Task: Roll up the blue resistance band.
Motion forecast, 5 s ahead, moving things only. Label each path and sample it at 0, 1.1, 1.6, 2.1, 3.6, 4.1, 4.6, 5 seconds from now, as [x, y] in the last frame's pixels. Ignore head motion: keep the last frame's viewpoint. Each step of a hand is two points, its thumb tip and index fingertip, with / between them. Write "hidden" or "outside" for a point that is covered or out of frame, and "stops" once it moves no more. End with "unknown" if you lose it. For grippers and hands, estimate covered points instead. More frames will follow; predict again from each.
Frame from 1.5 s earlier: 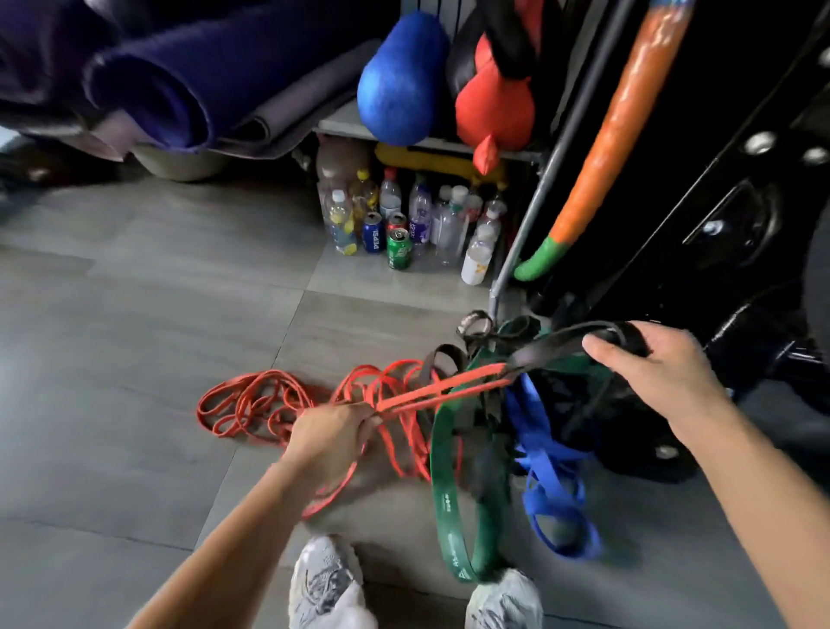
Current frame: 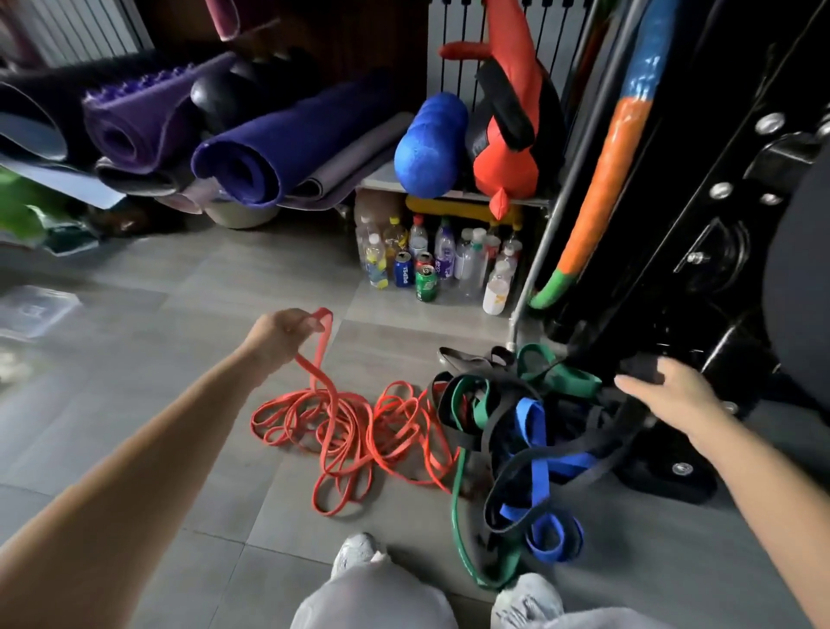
red resistance bands: [348, 425] [344, 408] [325, 381] stops
bunch of black resistance bands: [551, 428] [417, 359] [417, 359] [417, 359] [501, 393] [590, 418] outside outside
left hand: [315, 320]/[322, 330] [355, 420]/[344, 434] [309, 367]/[311, 364] [333, 396]/[314, 373] [512, 482]/[506, 492] [494, 444]/[487, 451] [787, 444]/[675, 318] outside
right hand: [615, 376]/[631, 372] [370, 440]/[370, 431] [354, 429]/[345, 400] [413, 414]/[399, 375] [542, 482]/[527, 464] [624, 437]/[599, 414] outside unknown

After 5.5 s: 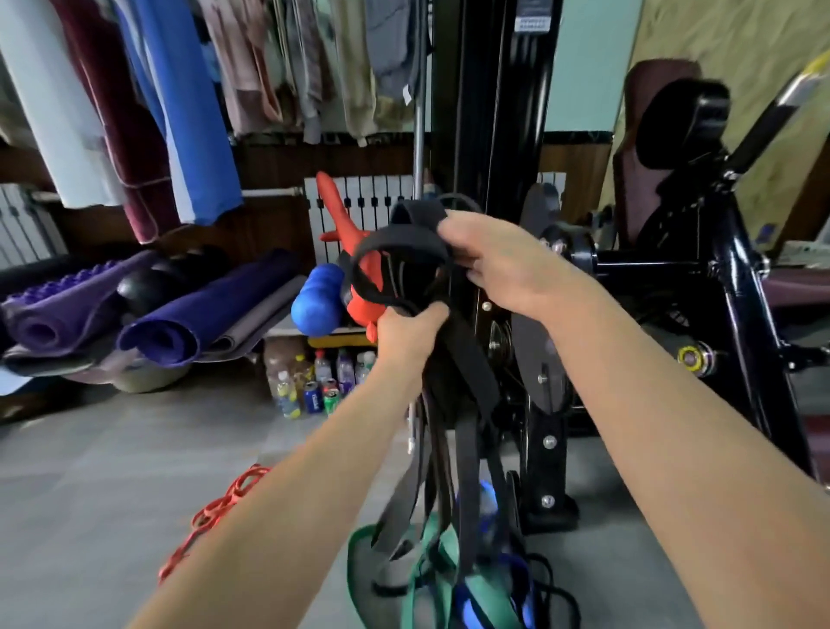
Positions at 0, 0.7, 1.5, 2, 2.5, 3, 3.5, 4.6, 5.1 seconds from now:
bunch of black resistance bands: [441, 350] [359, 320] [335, 321] [350, 376] [365, 458] [364, 467] [364, 469] [356, 463] [356, 463]
green resistance band: [428, 571] [428, 571] [428, 571] [428, 571] [428, 571] [444, 571] [421, 539] [431, 363] [408, 460]
left hand: [442, 308]/[435, 302] [340, 230]/[331, 232] [319, 315]/[316, 314] [344, 365]/[344, 367] [347, 451]/[332, 438] [401, 522]/[410, 499] [341, 481]/[342, 480] [461, 418]/[452, 396] [419, 378]/[418, 372]
right hand: [436, 233]/[425, 231] [367, 454]/[377, 441] [378, 296]/[381, 275] [377, 366]/[378, 356] [414, 439]/[410, 439] [407, 523]/[420, 507] [407, 500]/[419, 502] [432, 305]/[432, 307] [447, 445]/[470, 420]

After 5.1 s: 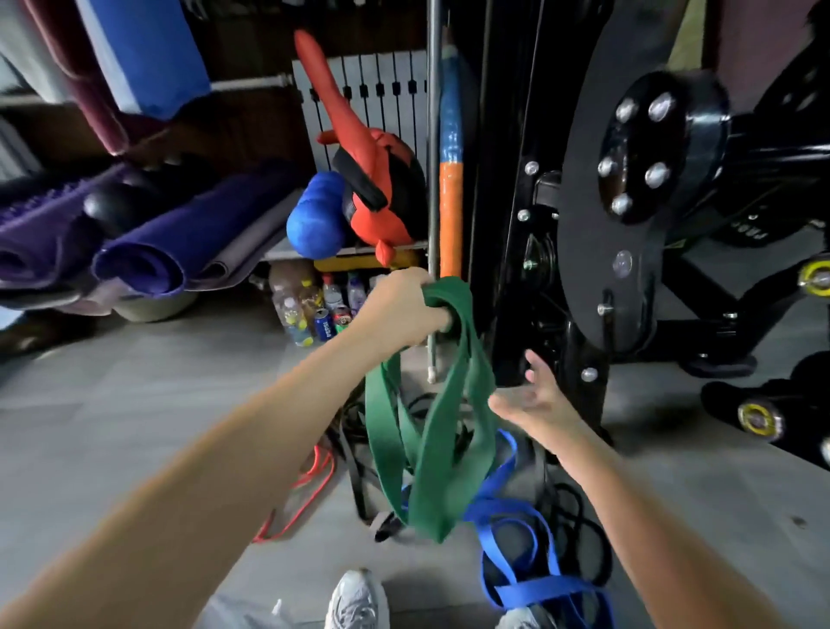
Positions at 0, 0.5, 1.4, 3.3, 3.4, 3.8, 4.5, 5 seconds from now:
green resistance band: [428, 415] [435, 280] [417, 461] [682, 552] stops
blue resistance band: [519, 538] [519, 538] [519, 538] [519, 538] [519, 538] [495, 563] [493, 560] [508, 543]
single black resistance band: [573, 525] [573, 525] [573, 525] hidden hidden [562, 511] [546, 500] [559, 465]
left hand: [440, 313]/[439, 305] [422, 107]/[430, 75] [480, 419]/[465, 404] unknown
right hand: [479, 400]/[505, 361] [404, 329]/[414, 303] [493, 470]/[509, 418] unknown

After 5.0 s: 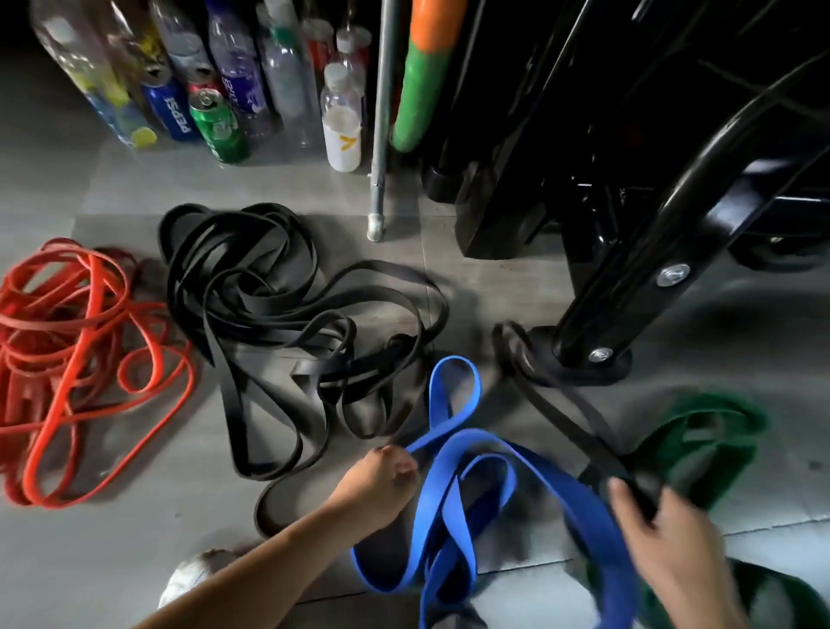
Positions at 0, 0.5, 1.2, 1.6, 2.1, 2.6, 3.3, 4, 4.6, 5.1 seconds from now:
blue resistance band: [467, 499] [443, 543] [464, 501] [465, 502] outside hidden hidden hidden hidden hidden
single black resistance band: [597, 447] [673, 328] [319, 322] [333, 324] [333, 324] hidden hidden hidden hidden hidden
left hand: [414, 466]/[419, 466] [472, 433]/[410, 256] [292, 338]/[252, 306] outside/[395, 601] [584, 531]/[570, 601] unknown
right hand: [600, 477]/[626, 512] [606, 370]/[613, 357] [475, 460]/[512, 427] [495, 502]/[511, 507] [525, 622]/[527, 493] unknown

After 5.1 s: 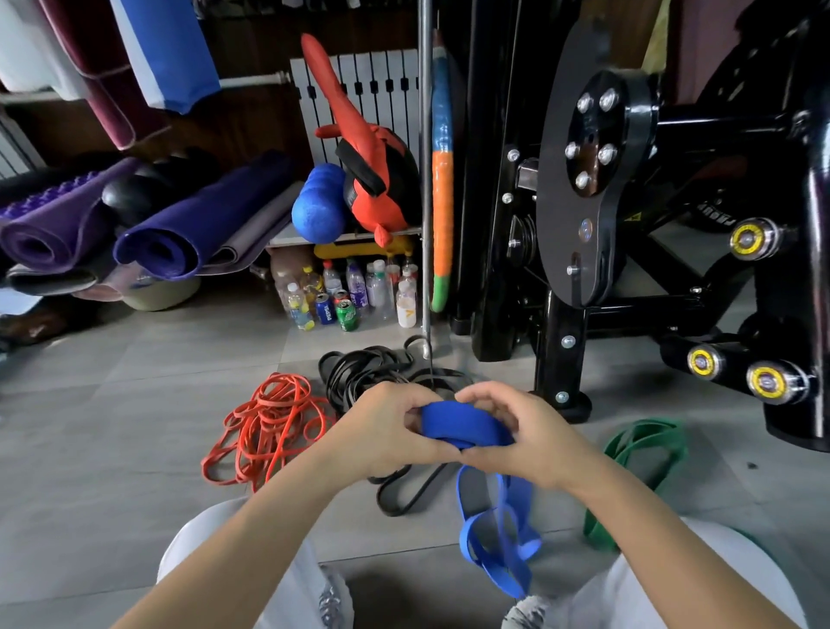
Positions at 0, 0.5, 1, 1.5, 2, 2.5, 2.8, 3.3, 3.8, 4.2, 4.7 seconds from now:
blue resistance band: [467, 431] [468, 440] [477, 440] [469, 437] [474, 419] [462, 345] [448, 355] [450, 328] [448, 372] [451, 406] [444, 420]
left hand: [457, 453]/[456, 428] [473, 462]/[465, 421] [460, 450]/[465, 427] [454, 454]/[460, 418] [458, 415]/[469, 388] [441, 355]/[451, 323] [432, 369]/[409, 336] [442, 335]/[453, 301] [442, 381]/[438, 352] [442, 426]/[440, 390] [435, 428]/[438, 396]
right hand: [456, 461]/[452, 412] [467, 454]/[460, 428] [470, 465]/[475, 413] [475, 456]/[465, 422] [465, 448]/[470, 395] [457, 361]/[455, 335] [427, 369]/[439, 360] [442, 366]/[443, 315] [446, 396]/[449, 349] [456, 421]/[451, 400] [445, 452]/[440, 410]

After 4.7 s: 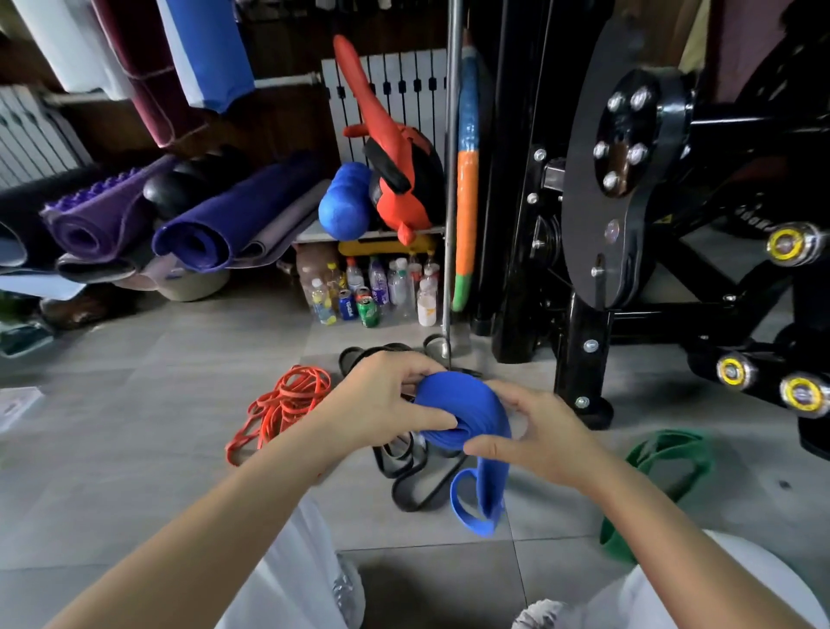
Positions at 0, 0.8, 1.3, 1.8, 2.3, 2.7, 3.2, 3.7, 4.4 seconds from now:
blue resistance band: [460, 412] [464, 431] [472, 399] [466, 399] [465, 397] [449, 406] [369, 265] [323, 205] [285, 275]
left hand: [452, 420]/[456, 389] [451, 438]/[435, 409] [465, 412]/[461, 379] [462, 411]/[464, 376] [458, 404]/[450, 361] [453, 410]/[444, 389] [351, 258]/[362, 247] [303, 195]/[320, 190] [269, 269]/[283, 272]
right hand: [461, 444]/[457, 403] [454, 450]/[474, 437] [483, 426]/[477, 396] [471, 432]/[469, 400] [466, 413]/[477, 401] [472, 462]/[464, 414] [491, 462]/[488, 460] [518, 497]/[511, 487] [610, 436]/[612, 472]

